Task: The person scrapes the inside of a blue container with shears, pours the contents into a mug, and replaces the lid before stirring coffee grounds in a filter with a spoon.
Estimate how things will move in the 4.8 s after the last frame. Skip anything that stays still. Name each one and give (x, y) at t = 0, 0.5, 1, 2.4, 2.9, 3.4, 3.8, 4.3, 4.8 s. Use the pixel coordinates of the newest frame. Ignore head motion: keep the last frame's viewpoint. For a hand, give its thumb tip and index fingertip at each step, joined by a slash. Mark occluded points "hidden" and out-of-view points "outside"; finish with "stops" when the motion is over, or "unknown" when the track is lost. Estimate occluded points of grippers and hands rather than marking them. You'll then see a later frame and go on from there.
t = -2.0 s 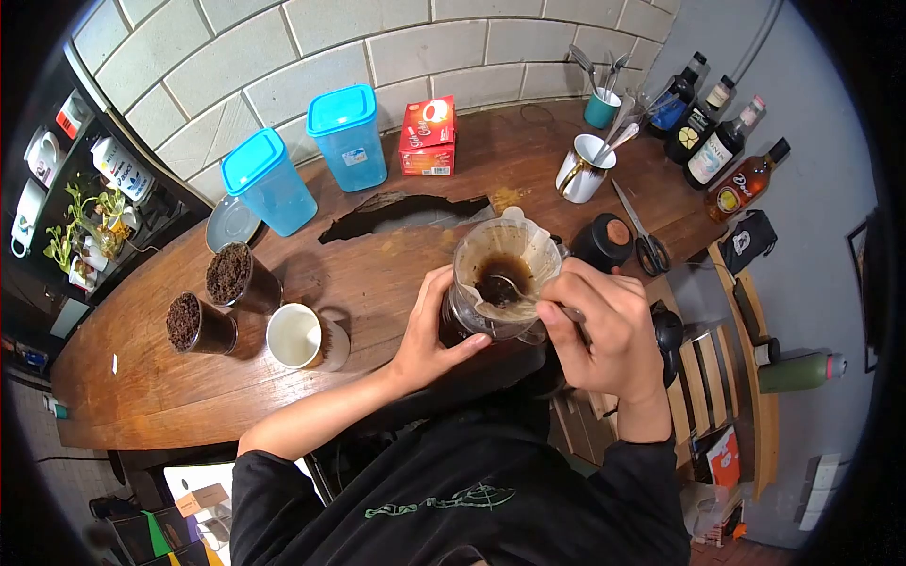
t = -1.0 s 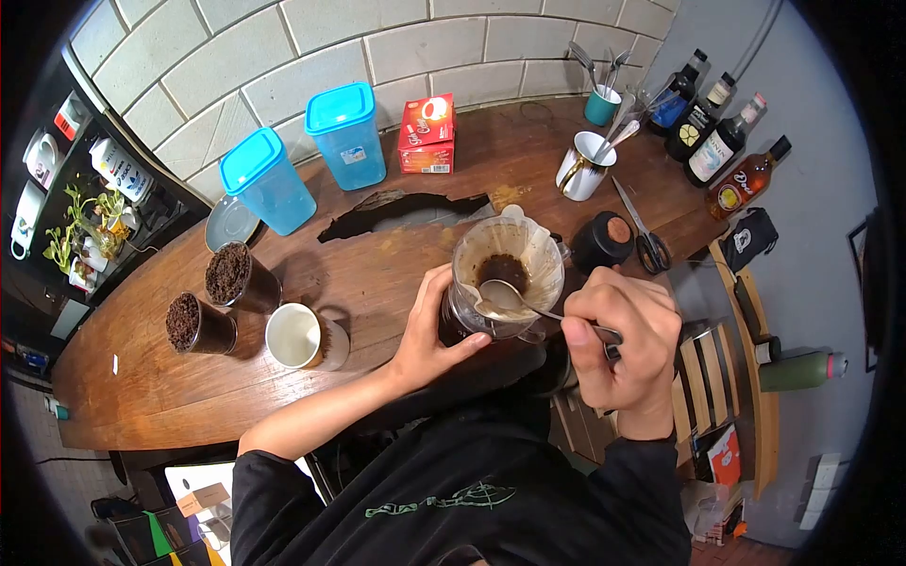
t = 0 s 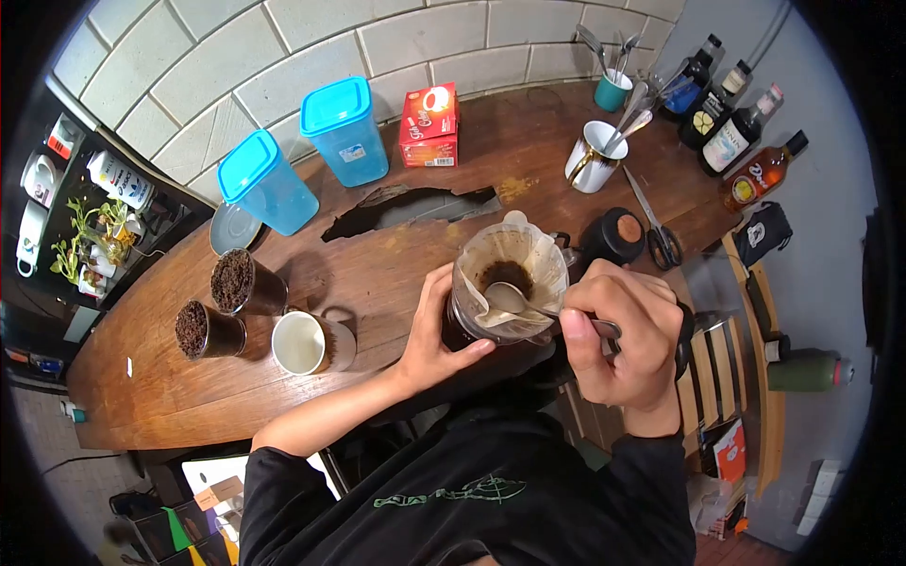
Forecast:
metal spoon: (549, 314) (560, 294) (569, 284) (580, 287) (557, 277) (546, 294) (550, 294) (566, 287) (558, 272)
left hand: (495, 344)/(465, 269) (490, 355)/(454, 274) (502, 361)/(441, 271) (515, 356)/(456, 275) (516, 350)/(463, 274) (516, 348)/(458, 272) (515, 351)/(456, 277) (512, 350)/(461, 278) (511, 350)/(465, 282)
right hand: (561, 311)/(576, 309) (563, 296)/(582, 292) (573, 281)/(588, 276) (595, 323)/(599, 291) (573, 314)/(574, 282) (566, 321)/(570, 307) (570, 300)/(571, 295) (582, 298)/(589, 286) (572, 300)/(584, 286)

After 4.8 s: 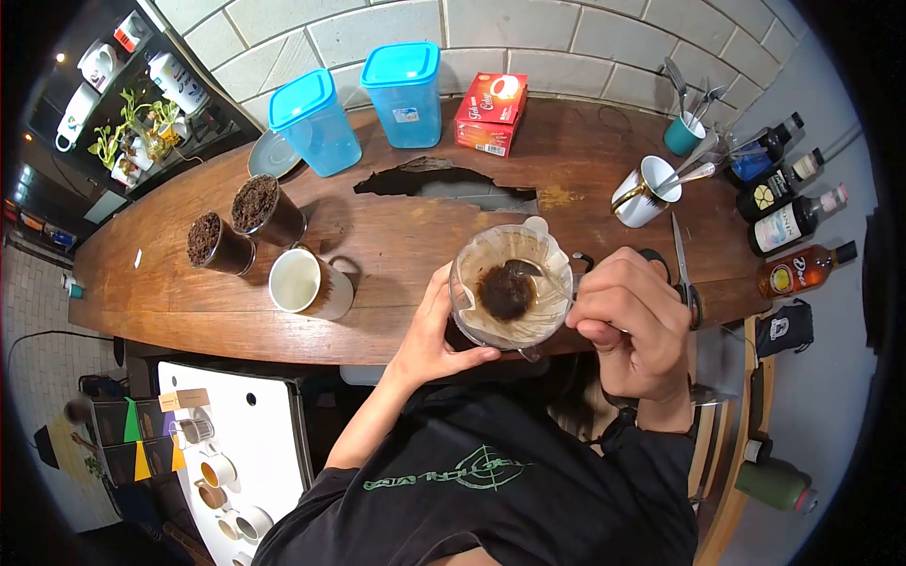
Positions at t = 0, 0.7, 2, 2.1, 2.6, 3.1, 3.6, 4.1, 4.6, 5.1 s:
metal spoon: (562, 291) (542, 310) (539, 311) (551, 310) (558, 301) (561, 321) (549, 303) (535, 322) (528, 313) (542, 307)
right hand: (566, 325)/(584, 315) (553, 338)/(567, 329) (548, 329)/(560, 326) (560, 332)/(575, 326) (566, 313)/(580, 313) (568, 335)/(580, 335) (554, 314)/(566, 311) (548, 334)/(563, 332) (535, 330)/(550, 325) (553, 325)/(566, 320)

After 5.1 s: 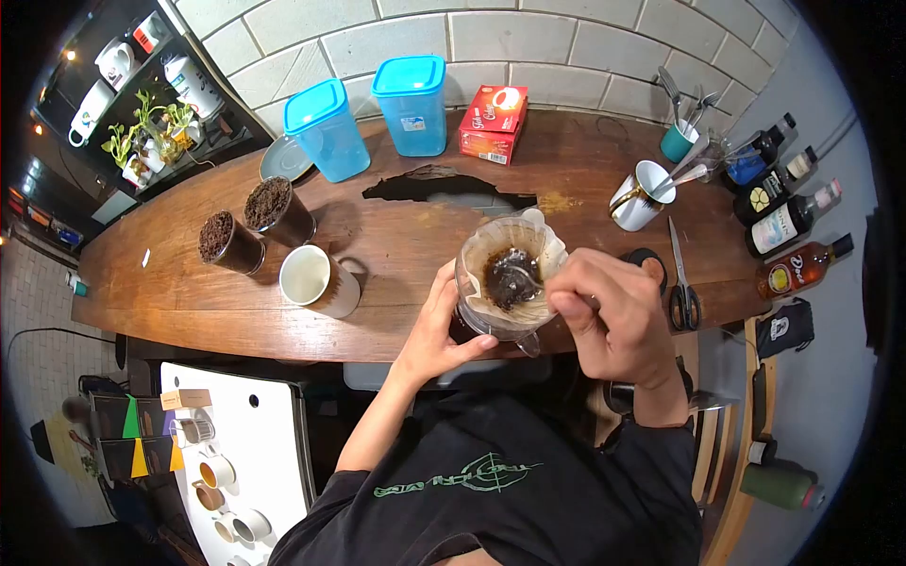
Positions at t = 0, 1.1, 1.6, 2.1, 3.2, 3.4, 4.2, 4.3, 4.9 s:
metal spoon: (539, 286) (551, 295) (542, 282) (539, 289) (550, 308) (554, 312) (551, 310) (557, 312) (560, 289)
right hand: (550, 303)/(562, 298) (565, 297)/(575, 305) (552, 289)/(563, 286) (543, 292)/(553, 286) (570, 319)/(574, 306) (577, 324)/(571, 311) (566, 325)/(566, 311) (568, 327)/(570, 314) (561, 305)/(569, 295)

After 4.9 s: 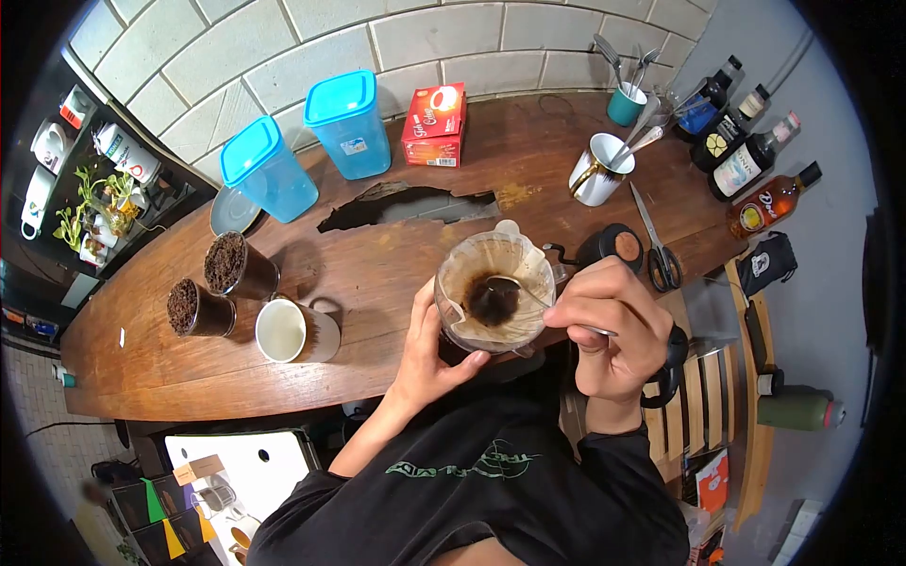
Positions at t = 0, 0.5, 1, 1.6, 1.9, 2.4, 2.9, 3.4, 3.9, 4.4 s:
metal spoon: (545, 304) (548, 312) (538, 308) (527, 308) (517, 313) (526, 320) (538, 321) (536, 307) (531, 342) (525, 309)
right hand: (549, 320)/(555, 309) (559, 313)/(565, 299) (551, 309)/(557, 296) (536, 313)/(544, 302) (531, 329)/(533, 314) (541, 337)/(549, 324) (550, 332)/(554, 324) (551, 319)/(560, 311) (547, 351)/(554, 346) (537, 319)/(545, 309)

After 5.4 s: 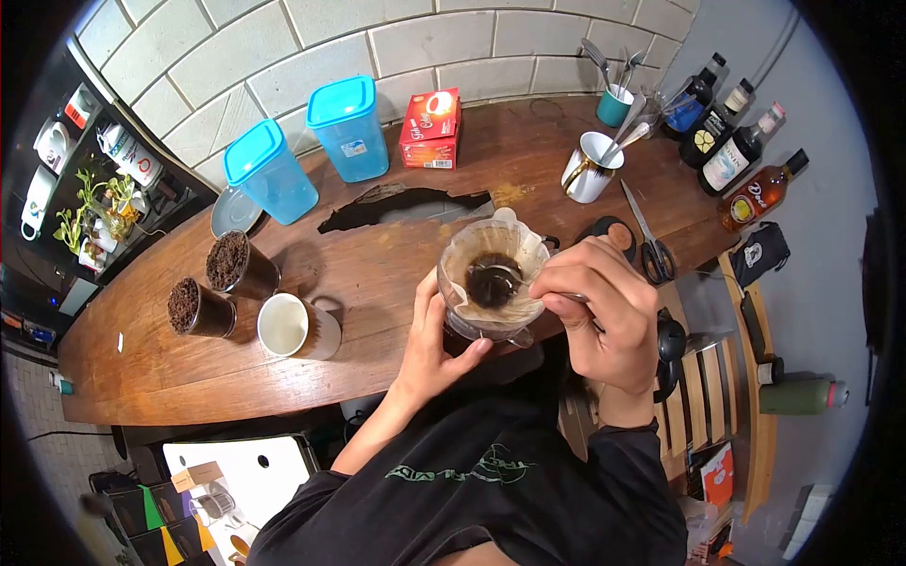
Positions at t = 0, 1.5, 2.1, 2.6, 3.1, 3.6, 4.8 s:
metal spoon: (527, 286) (530, 294) (525, 293) (535, 287) (537, 305) (532, 284) (531, 288)
right hand: (539, 295)/(546, 289) (542, 298)/(552, 292) (538, 296)/(543, 291) (544, 294)/(553, 289) (549, 313)/(558, 309) (542, 294)/(548, 289) (538, 297)/(548, 292)

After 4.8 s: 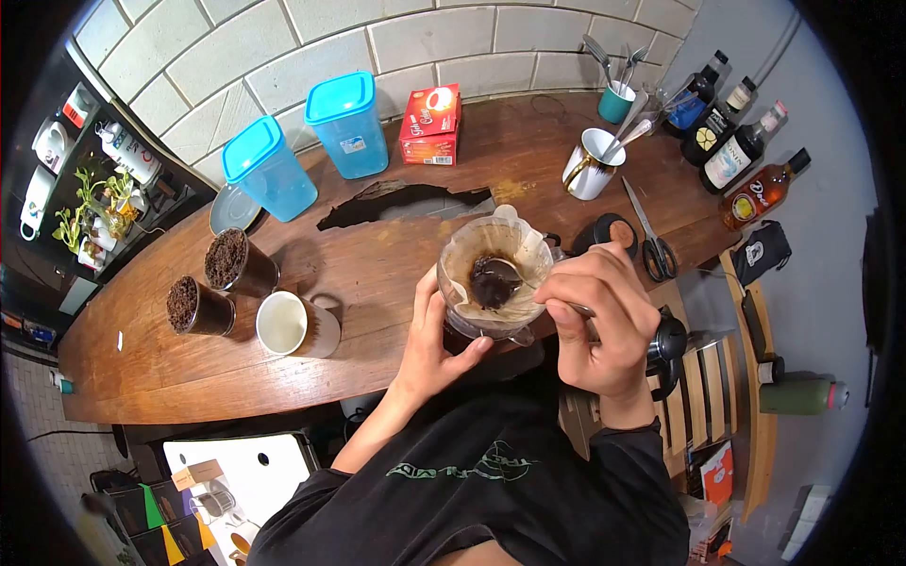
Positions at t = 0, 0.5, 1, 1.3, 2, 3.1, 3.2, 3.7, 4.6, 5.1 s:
metal spoon: (532, 287) (543, 274) (527, 313) (533, 282) (515, 306) (522, 280) (517, 287) (524, 285) (536, 278) (537, 296)
right hand: (539, 297)/(550, 291) (552, 278)/(557, 273) (540, 319)/(547, 317) (541, 290)/(548, 283) (527, 322)/(534, 312) (534, 284)/(540, 279) (530, 293)/(535, 288) (544, 285)/(547, 284) (550, 279)/(553, 279) (549, 298)/(554, 295)

